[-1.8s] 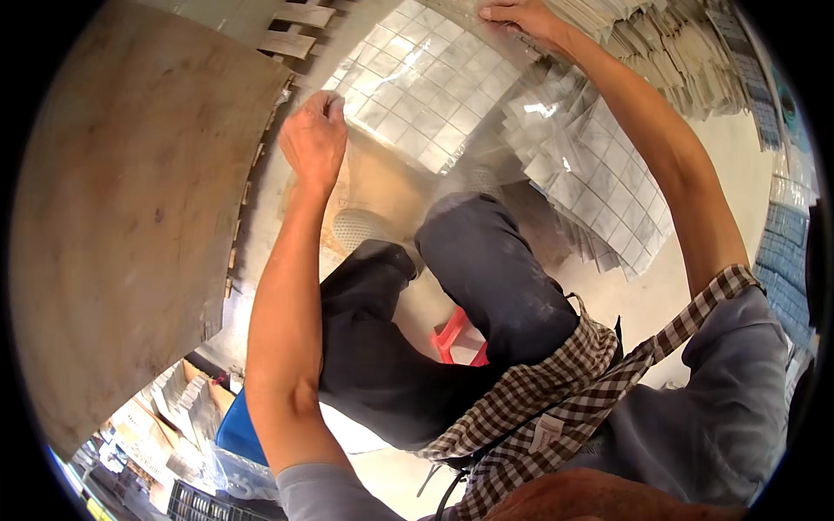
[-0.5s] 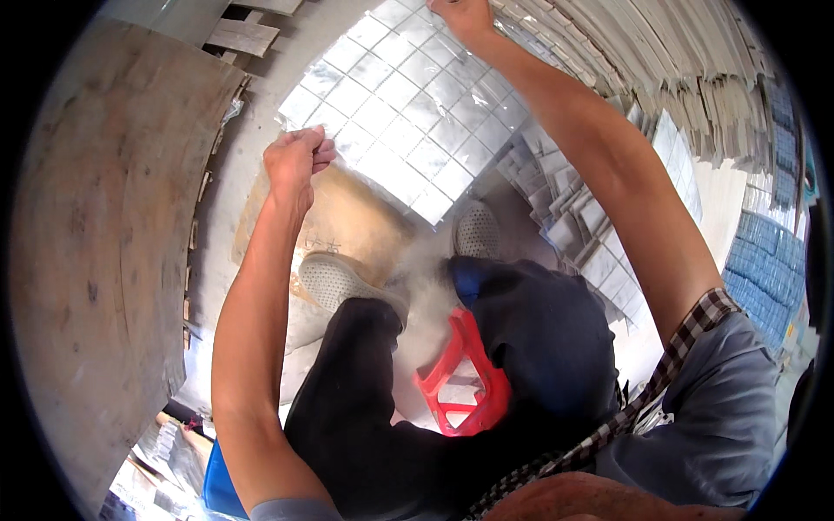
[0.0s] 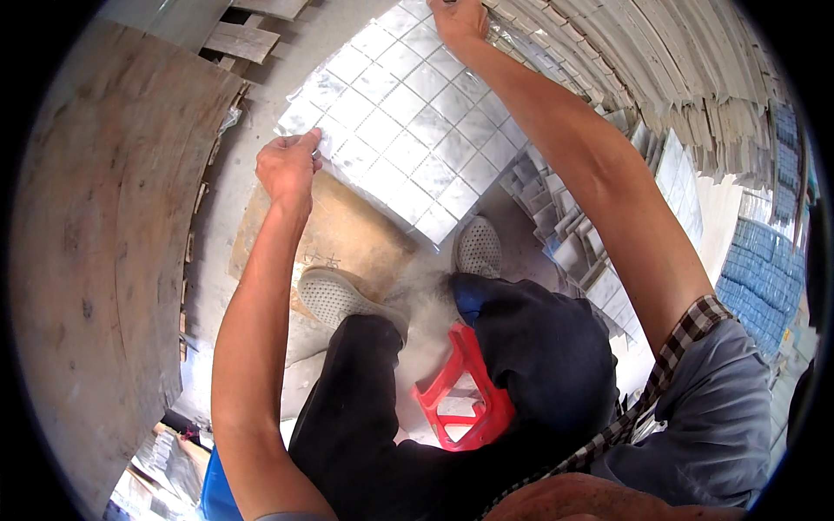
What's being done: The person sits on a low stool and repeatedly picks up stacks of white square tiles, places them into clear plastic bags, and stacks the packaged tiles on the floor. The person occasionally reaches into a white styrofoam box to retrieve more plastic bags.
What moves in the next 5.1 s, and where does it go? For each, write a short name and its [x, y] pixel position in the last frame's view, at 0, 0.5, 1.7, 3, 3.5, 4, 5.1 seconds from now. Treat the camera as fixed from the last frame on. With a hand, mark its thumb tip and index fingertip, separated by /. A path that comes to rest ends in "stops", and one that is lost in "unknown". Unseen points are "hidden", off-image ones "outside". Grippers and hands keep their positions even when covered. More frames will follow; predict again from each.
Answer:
clear plastic sheet: [401, 122] [405, 121] [389, 104] [389, 104] [389, 104] [389, 104] hidden
white marble mosaic tile sheet: [658, 221] [658, 221] [601, 214] [685, 280] [764, 337] [617, 151] [439, 111]
left hand: [318, 130]/[309, 142] [310, 131]/[300, 150] [507, 189]/[471, 164] [571, 244]/[562, 214] [634, 318]/[646, 238] [502, 204]/[488, 187] [442, 189]/[417, 191]
right hand: outside/[444, 2] [439, 36]/[451, 33] [672, 204]/[669, 207] [740, 321]/[739, 305] unknown

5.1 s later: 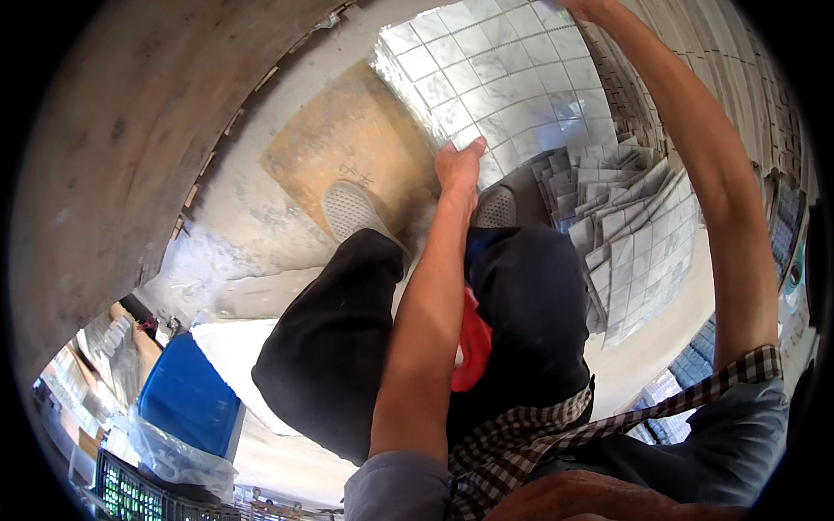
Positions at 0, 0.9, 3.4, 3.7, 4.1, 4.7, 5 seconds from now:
left hand: [485, 137]/[457, 140] [452, 143]/[425, 135] [293, 343]/[272, 345] [297, 332]/[289, 340] [290, 365]/[289, 364] [287, 394]/[289, 404] [288, 408]/[285, 402]
right hand: outside [561, 50]/[569, 53] [466, 160]/[470, 155] [485, 149]/[487, 143] [465, 151]/[463, 146] [437, 151]/[442, 143] [443, 140]/[443, 133]

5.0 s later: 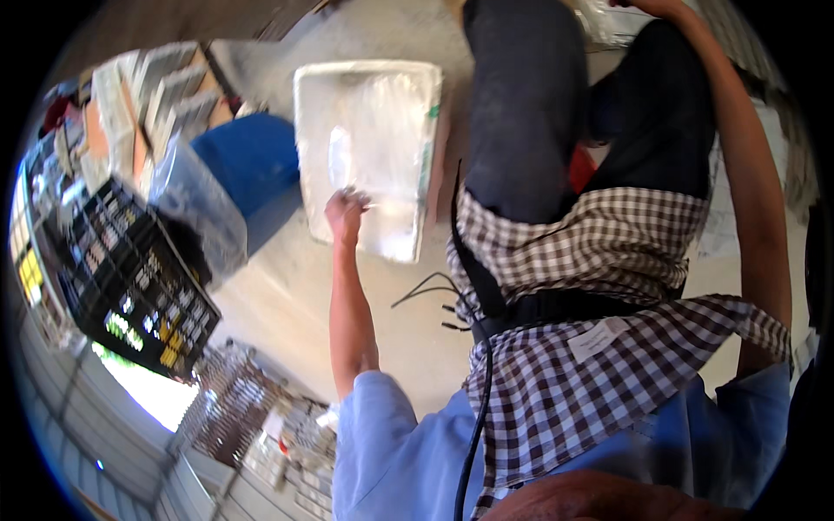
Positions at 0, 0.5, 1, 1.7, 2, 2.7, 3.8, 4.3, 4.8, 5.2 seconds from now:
clear plastic sheet: [380, 176] [376, 191] [377, 178] [371, 171] [374, 174] [367, 147] [375, 163] [361, 164] [364, 172] [396, 63]
left hand: [352, 194]/[351, 190] [333, 200]/[336, 224] [336, 186]/[343, 205] [351, 194]/[351, 198] [352, 208]/[349, 205] [367, 185]/[328, 182] [354, 146]/[313, 135] [316, 163]/[324, 160] [300, 179]/[299, 172] [265, 103]/[265, 92]
right hand: outside outside outside [375, 168]/[386, 172] [384, 132]/[391, 139] [346, 68]/[359, 80] [331, 107]/[365, 112] [337, 135]/[327, 101] [355, 110]/[345, 109] outside

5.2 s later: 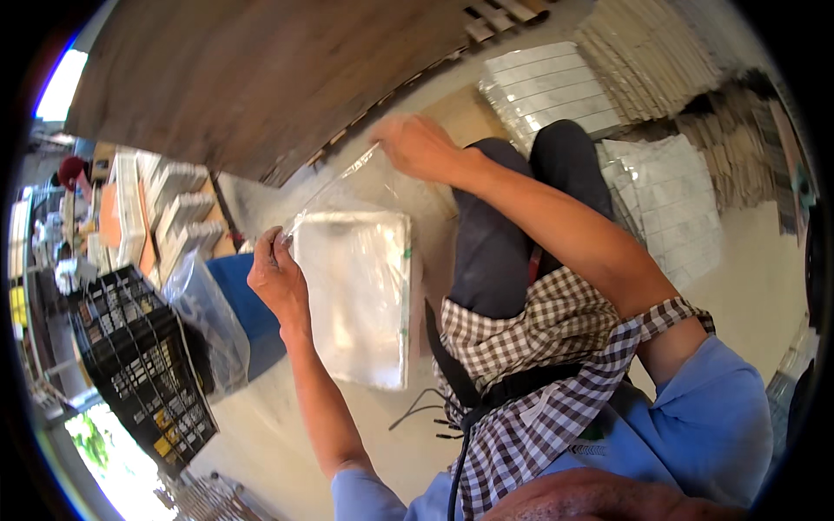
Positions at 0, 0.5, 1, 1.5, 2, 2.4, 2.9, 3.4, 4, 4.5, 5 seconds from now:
clear plastic sheet: [371, 215] [513, 71] [572, 170] [581, 174] [559, 169] [543, 140] [538, 141] [537, 142] [526, 137] [518, 126] [518, 116]
white marble mosaic tile sheet: [671, 202] [671, 202] [671, 202] [671, 202] [671, 202] [671, 202] [671, 202] [671, 202] [671, 202] [673, 239] [659, 239]
left hand: [279, 238]/[279, 229] [471, 71]/[474, 64] [552, 119]/[548, 127] [543, 117]/[542, 122] [521, 91]/[520, 93] [494, 77]/[494, 82] [492, 71]/[487, 75] [488, 66]/[476, 64] [523, 105]/[521, 97] [518, 102]/[517, 96] [554, 87]/[545, 84]
right hand: [388, 141]/[378, 139] [600, 52]/[593, 48] [641, 144]/[639, 143] [633, 104]/[630, 112] [605, 89]/[604, 94] [585, 73]/[587, 79] [578, 61]/[588, 70] [576, 58]/[586, 68] [570, 75]/[575, 74] [717, 236]/[724, 243] [716, 268]/[711, 275]

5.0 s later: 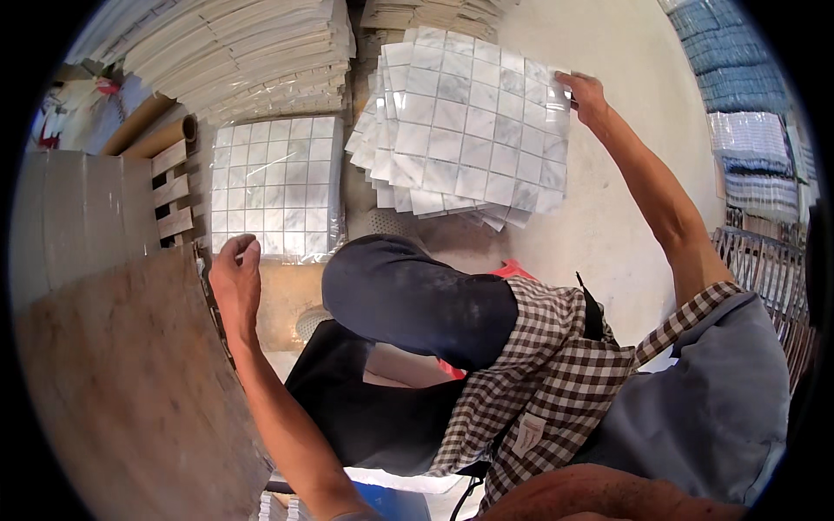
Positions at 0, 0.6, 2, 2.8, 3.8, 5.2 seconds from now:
white marble mosaic tile sheet: [480, 120] [483, 113] [266, 187] [279, 198] [294, 186] [271, 192]
left hand: [253, 242]/[246, 236] [281, 239]/[278, 233] [331, 215]/[334, 212] [325, 224]/[328, 219] [342, 230]/[336, 230] [401, 392]/[403, 397]
right hand: [554, 72]/[555, 77] [542, 61]/[542, 64] [203, 118]/[211, 99] [218, 130]/[231, 112] [321, 104]/[305, 83] [297, 228]/[301, 216]

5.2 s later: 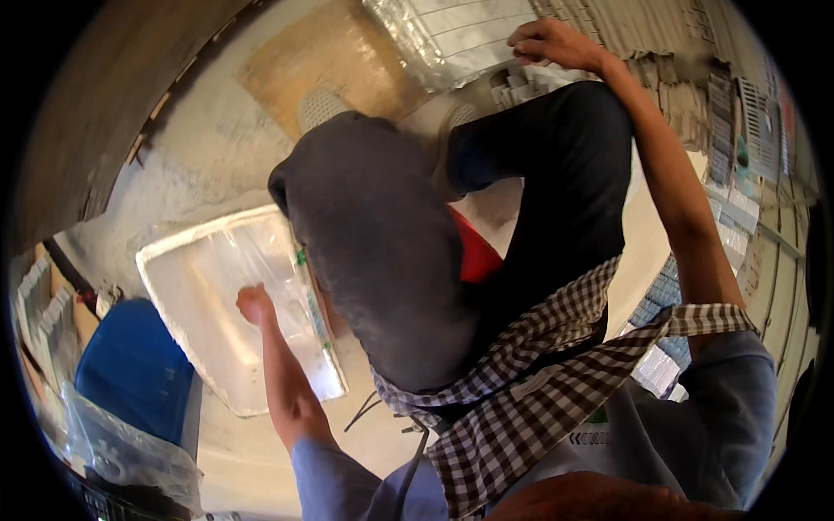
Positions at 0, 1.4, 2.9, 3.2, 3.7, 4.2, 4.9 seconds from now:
clear plastic sheet: [254, 267] [616, 453] [538, 86] [508, 65] [480, 33] [469, 24] [458, 17]
right hand: [520, 44]/[515, 45] [728, 219]/[761, 87] [600, 42]/[596, 48] [562, 22]/[565, 31] outside/[535, 5] outside outside

